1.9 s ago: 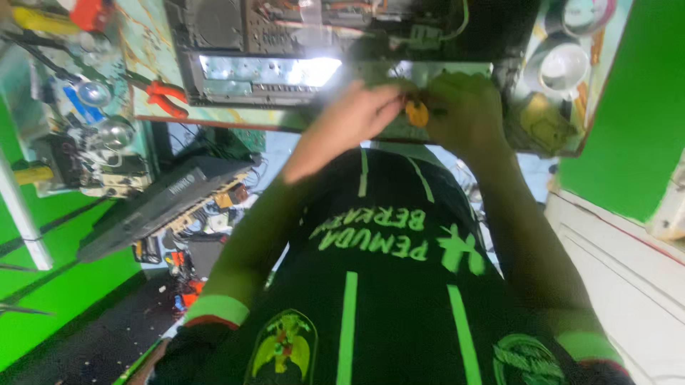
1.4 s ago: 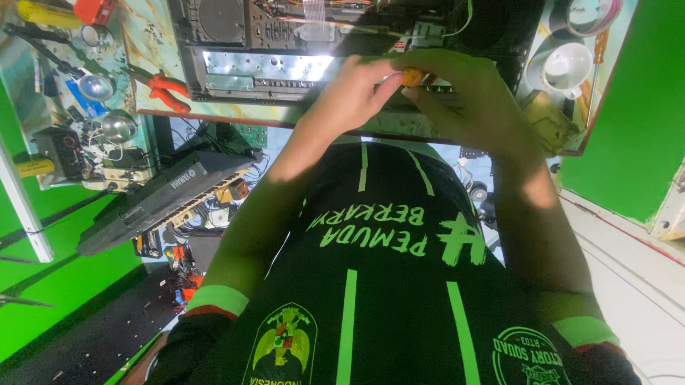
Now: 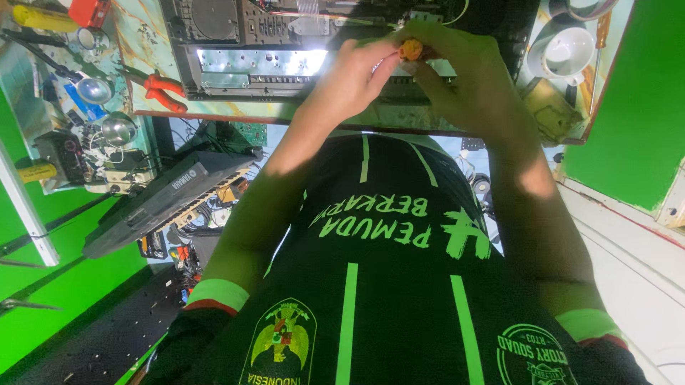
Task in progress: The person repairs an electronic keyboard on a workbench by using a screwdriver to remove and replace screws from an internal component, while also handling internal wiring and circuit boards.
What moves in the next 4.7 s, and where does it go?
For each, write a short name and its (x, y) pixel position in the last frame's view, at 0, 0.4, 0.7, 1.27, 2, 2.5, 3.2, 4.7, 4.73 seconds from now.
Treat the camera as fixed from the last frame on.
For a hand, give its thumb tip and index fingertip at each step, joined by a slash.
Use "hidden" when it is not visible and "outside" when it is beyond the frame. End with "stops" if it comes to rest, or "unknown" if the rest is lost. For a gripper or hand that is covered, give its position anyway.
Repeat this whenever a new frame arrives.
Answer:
orange and black screwdriver: (411, 50) (411, 49) (400, 60) (405, 51) outside outside (396, 36) (497, 85) (497, 85)
left hand: (394, 63)/(398, 52) (392, 64)/(397, 55) (398, 78)/(399, 52) (397, 70)/(401, 47) (393, 14)/(390, 14) (400, 12)/(394, 14) (409, 49)/(413, 44) (394, 80)/(392, 73) (393, 79)/(392, 73)
right hand: (410, 65)/(408, 37) (407, 67)/(410, 38) (400, 71)/(406, 44) (395, 66)/(408, 39) (459, 18)/(459, 13) (485, 8)/(480, 9) (453, 48)/(460, 35) (435, 86)/(434, 80) (435, 86)/(434, 80)

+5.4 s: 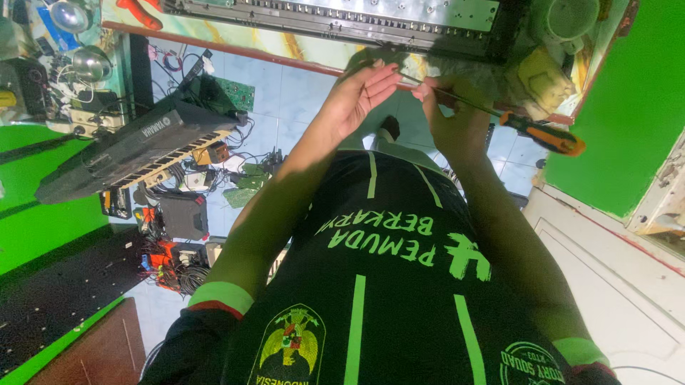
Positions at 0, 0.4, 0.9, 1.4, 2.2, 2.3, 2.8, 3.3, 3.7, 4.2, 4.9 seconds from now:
orange and black screwdriver: (512, 120) (518, 140) (527, 127) (524, 117) (529, 119) (532, 120) (539, 123) (538, 125) (546, 123) (545, 133) (541, 161)
left hand: (371, 65)/(382, 64) (372, 55)/(393, 51) (378, 46)/(389, 42) (373, 46)/(386, 39) (372, 43)/(387, 38) (374, 43)/(389, 39) (377, 47)/(389, 41) (378, 50)/(392, 41) (379, 58)/(393, 45) (382, 61)/(398, 52) (395, 72)/(407, 66)
right hand: (423, 92)/(429, 83) (422, 88)/(431, 81) (423, 77)/(434, 74) (420, 69)/(430, 64) (428, 73)/(432, 62) (430, 73)/(434, 63) (436, 73)/(440, 66) (438, 74)/(441, 70) (438, 75)/(442, 72) (442, 80)/(439, 75) (436, 94)/(434, 81)

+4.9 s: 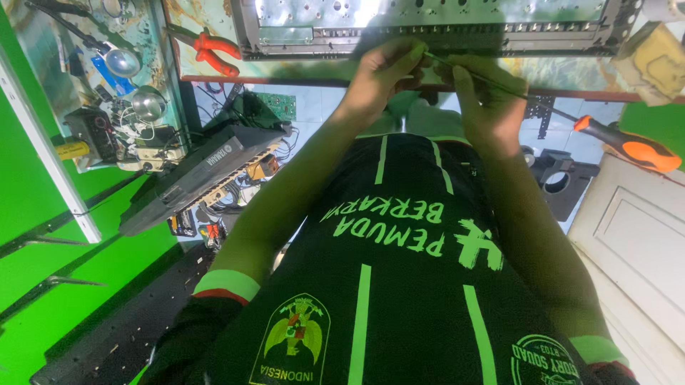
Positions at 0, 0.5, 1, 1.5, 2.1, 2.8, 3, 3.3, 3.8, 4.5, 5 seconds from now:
orange and black screwdriver: (586, 125) (598, 88) (594, 86) (531, 96) (529, 91) (529, 89) (528, 88) (526, 89) (524, 81) (527, 71) (530, 75)
left hand: (414, 58)/(426, 50) (430, 61)/(436, 49) (413, 70)/(420, 45) (405, 83)/(414, 49) (411, 85)/(418, 52) (411, 87)/(417, 53) (413, 82)/(419, 52) (414, 83)/(417, 52) (415, 85)/(417, 42) (411, 81)/(413, 42) (411, 82)/(412, 40)
right hand: (459, 71)/(455, 59) (467, 69)/(470, 62) (471, 57)/(475, 50) (447, 54)/(452, 49) stops

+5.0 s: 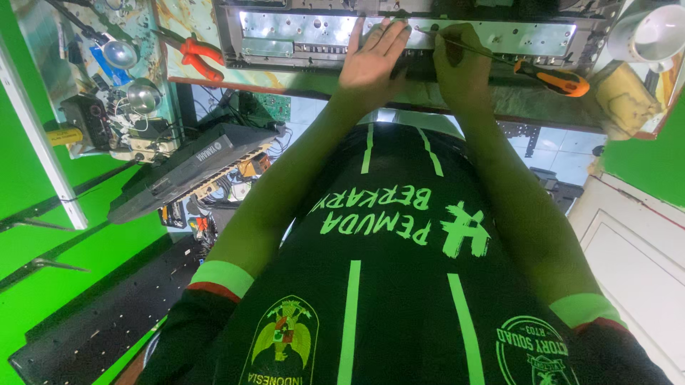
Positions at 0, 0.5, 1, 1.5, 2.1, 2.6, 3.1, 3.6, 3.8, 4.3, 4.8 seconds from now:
orange and black screwdriver: (521, 67) (523, 69) (526, 71) (525, 69) (525, 73) (524, 72) (528, 71) (547, 59) (547, 88) (550, 102) (552, 99)
left hand: (403, 73)/(405, 29) (406, 71)/(407, 26) (406, 70)/(405, 27) (407, 65)/(407, 25) (393, 43)/(402, 28) (395, 42)/(404, 23) (396, 35)/(396, 32) (403, 40)/(410, 36) (391, 27)/(407, 30) (396, 32)/(412, 28) (397, 31)/(408, 23)
right hand: (437, 41)/(441, 37) (439, 38)/(441, 34) (439, 42)/(441, 37) (441, 39)/(444, 36) (439, 39)/(443, 34) (438, 41)/(441, 36) (438, 41)/(440, 36) (447, 39)/(441, 22) (446, 41)/(440, 29) (439, 49)/(440, 39) (438, 45)/(439, 37)

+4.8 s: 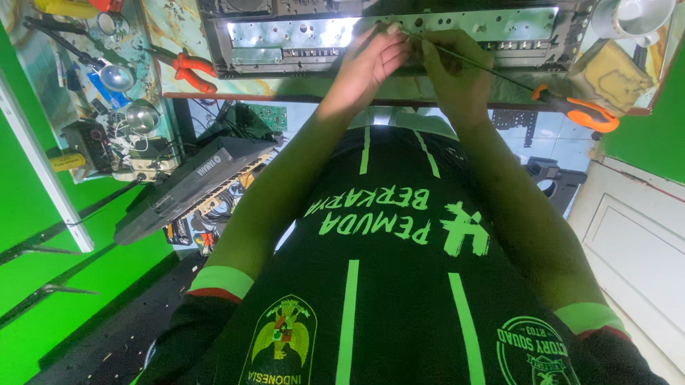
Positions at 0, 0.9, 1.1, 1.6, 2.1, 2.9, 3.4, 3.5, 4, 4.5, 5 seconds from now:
orange and black screwdriver: (543, 94) (546, 86) (545, 84) (544, 88) (539, 91) (536, 101) (533, 100) (532, 100) (532, 97) (530, 95) (528, 93)
left hand: (386, 36)/(397, 27) (389, 33)/(398, 23) (390, 33)/(400, 24) (382, 51)/(390, 35) (413, 74)/(417, 31) (420, 70)/(432, 27) (422, 66)/(436, 28) (421, 67)/(437, 28) (420, 67)/(436, 24) stops
right hand: (427, 48)/(427, 40) (427, 43)/(427, 36) (427, 43)/(428, 37) (438, 40)/(437, 34) (452, 40)/(456, 34) (461, 40)/(462, 39) (463, 38)/(463, 37) (462, 38)/(463, 37) stops

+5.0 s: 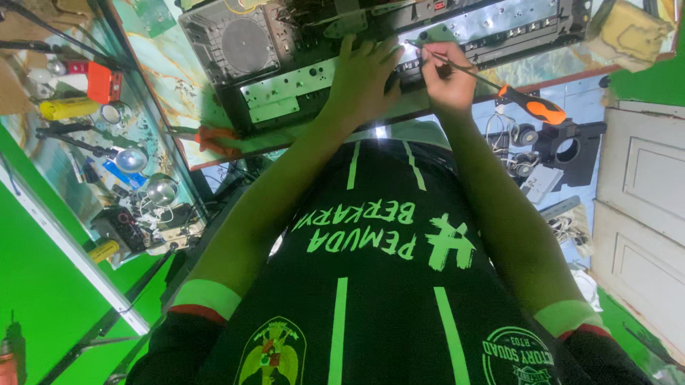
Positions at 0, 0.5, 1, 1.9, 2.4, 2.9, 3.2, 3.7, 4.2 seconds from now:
orange and black screwdriver: (506, 92) (497, 94) (494, 92) (487, 94) (489, 94) (486, 93) (489, 89) (497, 57) (496, 69)
left hand: (396, 85)/(399, 47) (397, 84)/(399, 47) (396, 81)/(398, 43) (391, 75)/(399, 41) (389, 75)/(399, 42) stops

